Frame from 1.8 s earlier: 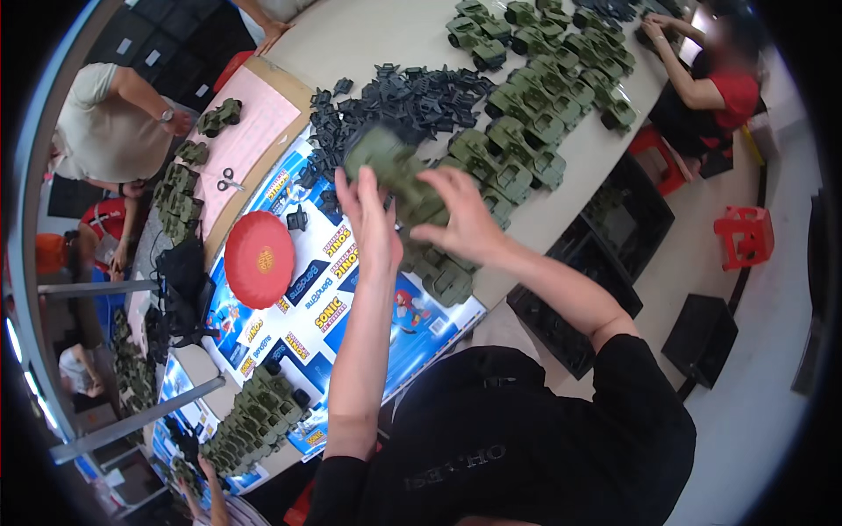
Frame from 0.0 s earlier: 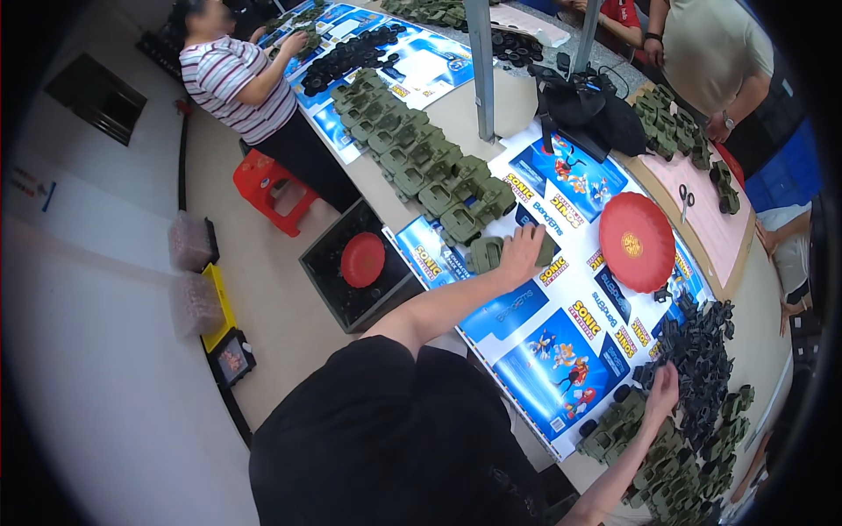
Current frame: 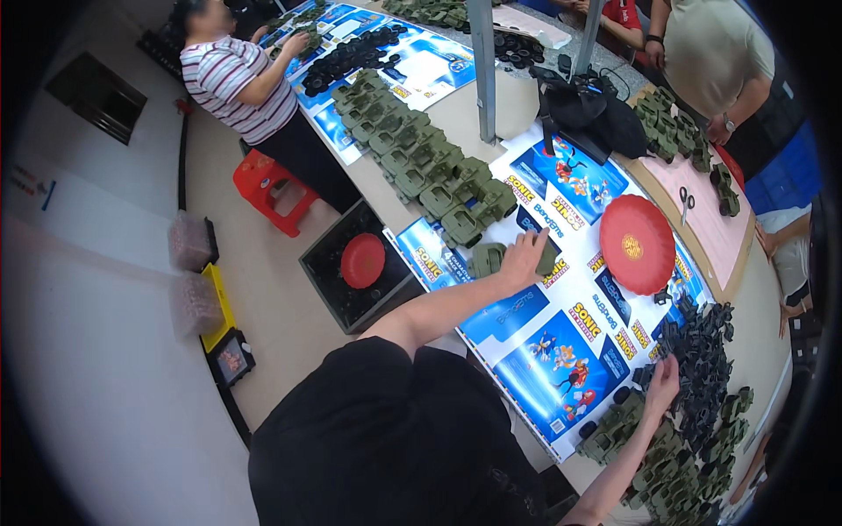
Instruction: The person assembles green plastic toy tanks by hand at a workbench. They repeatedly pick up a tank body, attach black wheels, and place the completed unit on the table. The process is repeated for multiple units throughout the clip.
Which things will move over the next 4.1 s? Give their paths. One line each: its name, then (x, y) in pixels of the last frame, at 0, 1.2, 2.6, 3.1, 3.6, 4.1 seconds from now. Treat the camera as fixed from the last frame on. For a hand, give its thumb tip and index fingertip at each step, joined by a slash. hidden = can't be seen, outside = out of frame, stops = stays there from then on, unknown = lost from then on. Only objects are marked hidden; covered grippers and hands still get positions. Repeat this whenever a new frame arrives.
green toy vehicle: (509, 259) (512, 280) (574, 323) (581, 318) (558, 334) (542, 337)
black plastic bumper piece: (666, 352) (641, 324) (587, 340) (587, 331) (579, 333) (566, 342)
left hand: (541, 275)/(542, 233) (543, 306)/(540, 260) (543, 344)/(575, 296) (548, 346)/(577, 296) (557, 346)/(553, 320) (547, 356)/(539, 327)
right hand: (664, 366)/(672, 359) (634, 330)/(651, 322) (605, 340)/(594, 330) (584, 343)/(599, 323) (584, 342)/(581, 322) (575, 349)/(564, 333)

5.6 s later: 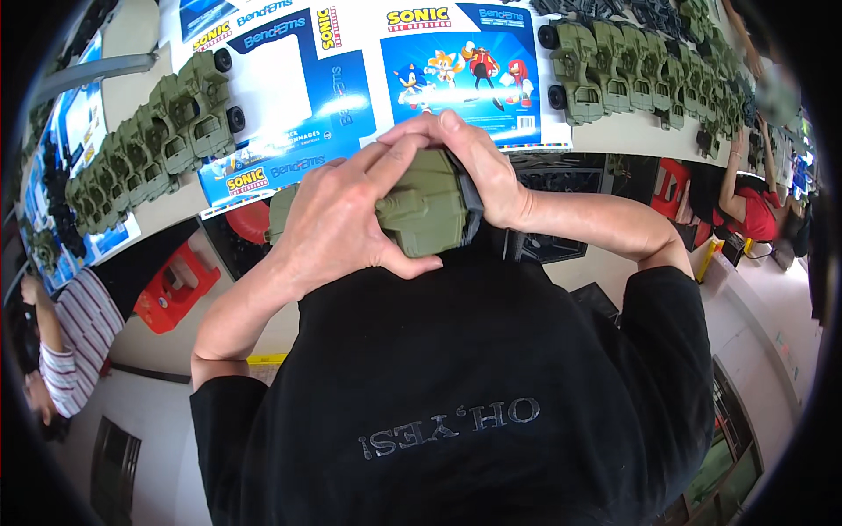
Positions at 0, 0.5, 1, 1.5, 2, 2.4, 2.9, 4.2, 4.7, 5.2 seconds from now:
green toy vehicle: (388, 204) (386, 216) (375, 222) (393, 223) (386, 217) (362, 155) (343, 135) (701, 113) (724, 160) (712, 150)
black plastic bumper piece: (470, 200) (461, 214) (453, 210) (458, 219) (444, 211) (409, 77) (369, 27) hidden hidden hidden
left hand: (422, 257)/(413, 139) (418, 272)/(416, 147) (383, 271)/(357, 214) (375, 253)/(368, 204) (370, 246)/(363, 215) (361, 163)/(405, 157) (317, 99)/(380, 163) (678, 109)/(655, 79) (641, 92)/(628, 87) (652, 88)/(638, 83)
right hand: (446, 110)/(390, 145) (432, 147)/(398, 158) (428, 150)/(396, 174) (439, 132)/(389, 177) (405, 130)/(371, 165) (460, 26)/(374, 57) (376, 123)/(405, 13) (677, 142)/(710, 148) (712, 157)/(715, 175) (701, 162)/(713, 170)

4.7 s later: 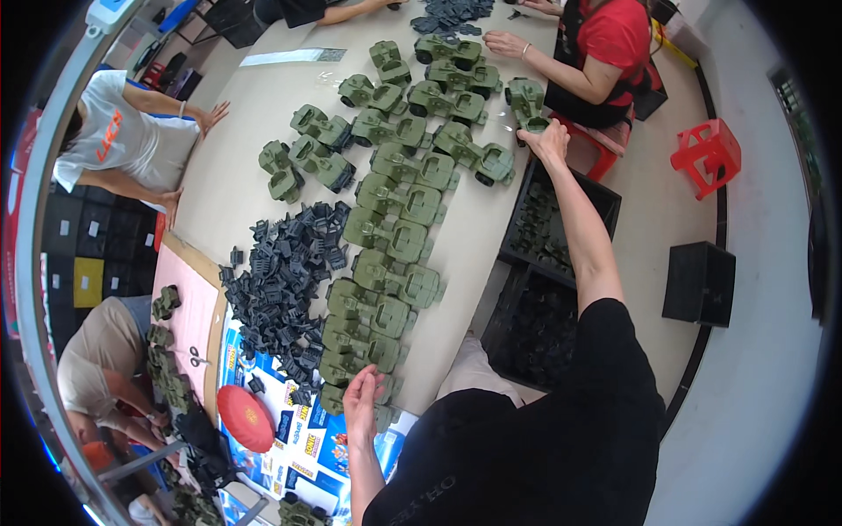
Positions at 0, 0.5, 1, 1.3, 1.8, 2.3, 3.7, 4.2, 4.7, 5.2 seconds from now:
green toy vehicle: (528, 104) (516, 113) (522, 110) (514, 119) (468, 147) (318, 453) (355, 418) (360, 406) (362, 408) (363, 420)
green toy vehicle: (474, 151) (474, 151) (474, 151) (474, 151) (474, 151) (474, 151) (496, 145) (511, 120) (490, 40) (483, 53)
left hand: (370, 376)/(373, 367) (367, 361)/(371, 354) (343, 377)/(324, 378) (341, 382)/(323, 406) (337, 388)/(342, 406) (325, 422)/(343, 408) (357, 412)/(356, 407) (362, 400)/(364, 395) (363, 413)/(362, 408) (367, 414)/(371, 415)
right hand: (521, 136)/(551, 125) (532, 148)/(548, 117) (544, 136)/(549, 114) (539, 140)/(546, 119) (505, 169)/(516, 127) (381, 445)/(370, 399) (517, 170)/(528, 133) (529, 149)/(544, 114) (513, 67)/(520, 35) (487, 67)/(500, 50)

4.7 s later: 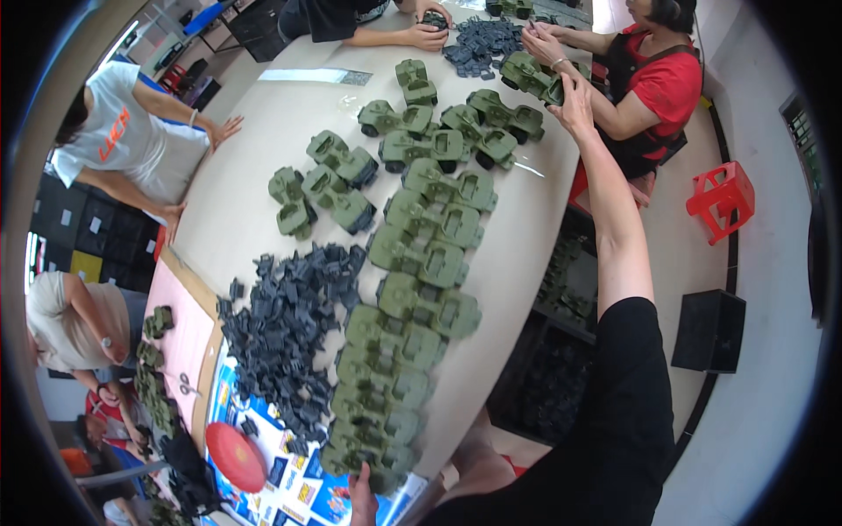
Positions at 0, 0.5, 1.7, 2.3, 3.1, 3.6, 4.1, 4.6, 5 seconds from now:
green toy vehicle: (364, 463) (365, 469) (361, 465) (361, 464) (350, 466) (344, 483) stops
green toy vehicle: (533, 78) (521, 90) (521, 90) (521, 90) hidden hidden hidden hidden hidden
green toy vehicle: (424, 149) (424, 149) (472, 153) (479, 154) hidden hidden hidden hidden hidden
green toy vehicle: (478, 134) (478, 134) (498, 127) (486, 125) hidden hidden hidden hidden hidden
black plastic bumper piece: (249, 427) (249, 427) (249, 427) (249, 427) (249, 427) (249, 427) (249, 427) (256, 411) (291, 510)
left hand: (363, 465)/(363, 459) (368, 467)/(372, 466) (363, 467)/(361, 461) (361, 464)/(360, 460) (373, 442)/(374, 438) (351, 480)/(350, 474) (295, 525)/outside (314, 518)/(280, 524) outside
right hand: (554, 109)/(565, 74) (525, 106)/(538, 89) (508, 177)/(494, 137) (514, 142)/(535, 140) (514, 164)/(523, 163) (425, 305)/(426, 280) (314, 485)/(309, 477) (261, 402)/(258, 388) (301, 496)/(293, 483)

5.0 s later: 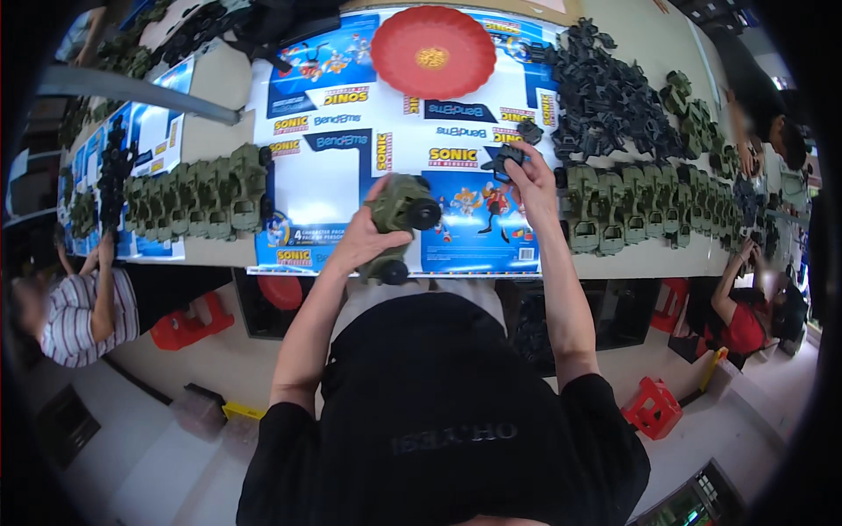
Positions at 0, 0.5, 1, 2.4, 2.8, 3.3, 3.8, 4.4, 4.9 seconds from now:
green toy vehicle: (395, 224) (428, 235) (438, 236) (447, 240) (466, 255) (444, 297) (450, 288) (447, 262) (435, 259)
black plastic bumper piece: (507, 160) (477, 247) (517, 231) (496, 236) (514, 245) (501, 306) (515, 285) (502, 252) (496, 218)
left hand: (410, 237)/(391, 175) (445, 277)/(425, 188) (450, 273)/(425, 188) (458, 288)/(451, 188) (467, 303)/(466, 205) (450, 339)/(468, 260) (471, 329)/(476, 237) (471, 290)/(471, 217) (465, 257)/(449, 213)
right hand: (505, 162)/(509, 145) (489, 267)/(488, 230) (526, 229)/(516, 206) (498, 260)/(494, 218) (514, 184)/(487, 207) (509, 253)/(462, 253) (530, 217)/(465, 237) (540, 196)/(483, 200) (497, 201)/(483, 193)

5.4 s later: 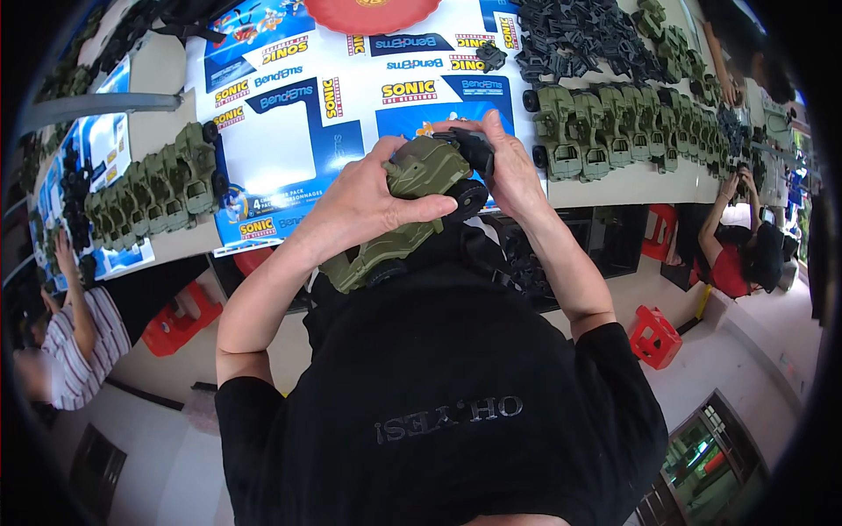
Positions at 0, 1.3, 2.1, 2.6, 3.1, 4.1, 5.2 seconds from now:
green toy vehicle: (401, 208) (414, 228) (409, 280) (402, 244) (441, 150) (551, 144) (551, 144)
green toy vehicle: (197, 170) (197, 170) (197, 170) (197, 170) (197, 170) (365, 100) (404, 183)
black plastic bumper piece: (471, 149) (488, 188) (476, 281) (455, 225) (425, 94) hidden hidden
black plastic bumper piece: (491, 57) (491, 57) (491, 57) (491, 57) (491, 57) (496, 56) (497, 135)
left hand: (451, 209)/(409, 160) (468, 248)/(429, 178) (433, 322)/(444, 225) (427, 282)/(434, 191) (393, 128)/(400, 93) (423, 107)/(398, 90) (424, 206)/(408, 97)
right hand: (491, 109)/(438, 130) (472, 117)/(439, 163) (467, 213)/(426, 223) (448, 160)/(402, 177) (477, 165)/(495, 129) (489, 70)/(504, 51) (494, 164)/(479, 119)

